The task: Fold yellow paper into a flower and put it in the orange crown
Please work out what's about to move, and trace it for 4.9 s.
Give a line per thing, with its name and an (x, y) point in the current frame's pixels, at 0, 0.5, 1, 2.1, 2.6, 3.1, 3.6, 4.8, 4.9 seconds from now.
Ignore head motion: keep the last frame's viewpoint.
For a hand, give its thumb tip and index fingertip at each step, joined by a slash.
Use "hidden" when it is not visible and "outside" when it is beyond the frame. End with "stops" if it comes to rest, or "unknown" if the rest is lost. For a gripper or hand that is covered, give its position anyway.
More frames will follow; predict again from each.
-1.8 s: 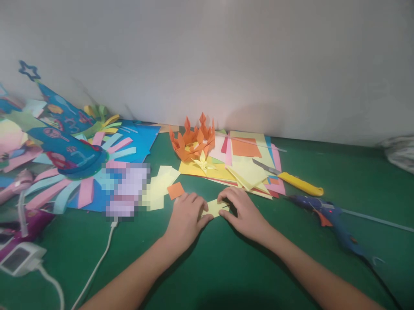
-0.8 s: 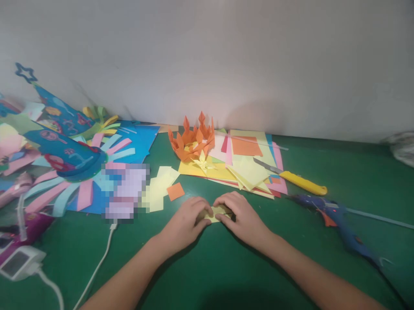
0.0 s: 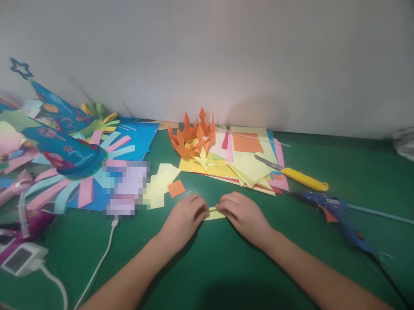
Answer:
left hand: (207, 211)/(206, 215) (205, 212)/(207, 221) (205, 214)/(205, 223) (204, 217)/(207, 224) (204, 228)/(210, 217) (207, 220)/(208, 220) (209, 218)/(211, 223) (211, 218)/(218, 218) (213, 215)/(218, 218)
right hand: (221, 207)/(216, 212) (223, 213)/(218, 215) (222, 215)/(217, 216) (224, 217)/(217, 215) (223, 220)/(211, 212) (230, 211)/(221, 210) (237, 205)/(228, 204) (222, 208)/(225, 208) (221, 208)/(225, 208)

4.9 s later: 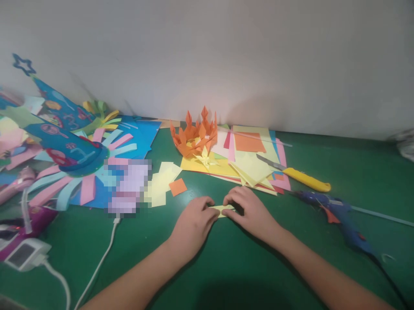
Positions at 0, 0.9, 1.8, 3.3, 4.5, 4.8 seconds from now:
folded pale yellow paper: (219, 211) (221, 213) (219, 209) (219, 224) (230, 205) (226, 212)
left hand: (215, 214)/(219, 216) (215, 213)/(221, 217) (222, 210)/(214, 203) (220, 205)/(221, 213) (224, 216)/(218, 206) (225, 224)/(225, 222)
right hand: (222, 207)/(226, 207) (225, 206)/(223, 206) (224, 207)/(220, 204) (217, 216)/(223, 224) (229, 198)/(236, 207) (223, 206)/(230, 201)

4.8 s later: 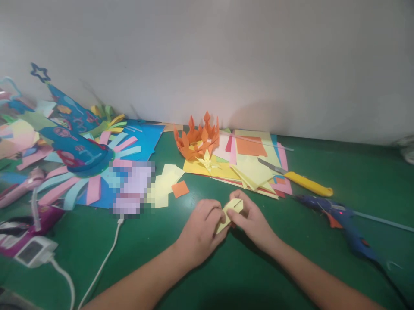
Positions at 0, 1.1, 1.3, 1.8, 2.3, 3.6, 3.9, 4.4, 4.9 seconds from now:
folded pale yellow paper: (228, 214) (220, 209) (219, 208) (216, 206) (215, 207) (214, 212) (213, 215) (214, 215) (211, 199)
left hand: (227, 226)/(226, 224) (220, 209)/(220, 208) (218, 209)/(218, 209) (219, 196)/(214, 204) (219, 197)/(213, 204) (216, 199)/(215, 208) (217, 201)/(215, 207) (215, 204)/(214, 210) (216, 203)/(212, 198)
right hand: (225, 208)/(232, 204) (225, 209)/(224, 200) (227, 207)/(224, 203) (220, 201)/(217, 201) (219, 202)/(214, 201) (219, 203)/(220, 201) (218, 205)/(218, 206) (218, 206)/(217, 206) (218, 200)/(220, 189)

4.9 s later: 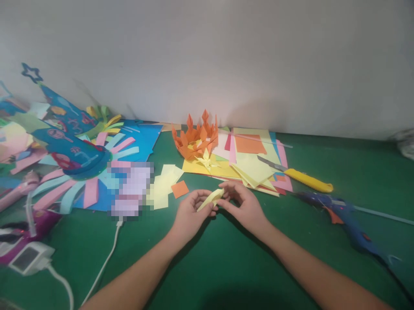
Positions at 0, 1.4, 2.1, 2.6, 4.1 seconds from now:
left hand: (217, 202)/(212, 197) (211, 208)/(208, 204) (212, 200)/(208, 199) (211, 199)/(210, 191) (208, 196)/(209, 193)
right hand: (219, 199)/(220, 188) (219, 205)/(213, 208) (222, 203)/(216, 196) (223, 202)/(213, 196) (220, 202)/(211, 196)

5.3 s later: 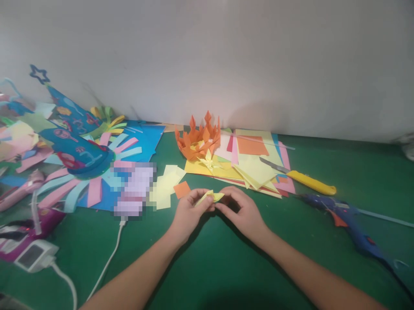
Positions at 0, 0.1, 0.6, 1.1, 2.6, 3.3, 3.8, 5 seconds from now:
folded pale yellow paper: (211, 196) (211, 198) (210, 203) (213, 202) (214, 206) (214, 209) (214, 208) (218, 204)
left hand: (214, 195)/(212, 195) (215, 197)/(212, 197) (217, 201)/(213, 201) (219, 201)/(216, 201) (217, 208)/(218, 205) (219, 212)/(219, 212) (221, 211)/(220, 211) (217, 199)/(217, 204)
right hand: (218, 203)/(219, 197) (217, 203)/(217, 202) (220, 203)/(215, 202) (219, 203)/(220, 205) (220, 209)/(214, 200) (222, 208)/(219, 211) (223, 211)/(218, 209) (222, 207)/(223, 191)

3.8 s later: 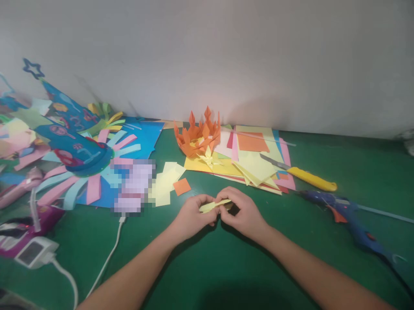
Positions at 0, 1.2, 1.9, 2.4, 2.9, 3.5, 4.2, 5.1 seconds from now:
left hand: (221, 208)/(219, 208) (217, 196)/(217, 201) (219, 198)/(220, 202) (221, 198)/(219, 202) (215, 194)/(217, 200) (215, 192)/(217, 199) (219, 197)/(216, 205) (219, 199)/(217, 206)
right hand: (223, 208)/(218, 206) (221, 203)/(223, 188) (220, 203)/(220, 188) (220, 206)/(220, 190) (219, 200)/(219, 197) (219, 198)/(219, 198) (219, 202)/(221, 202) (220, 199)/(223, 206)

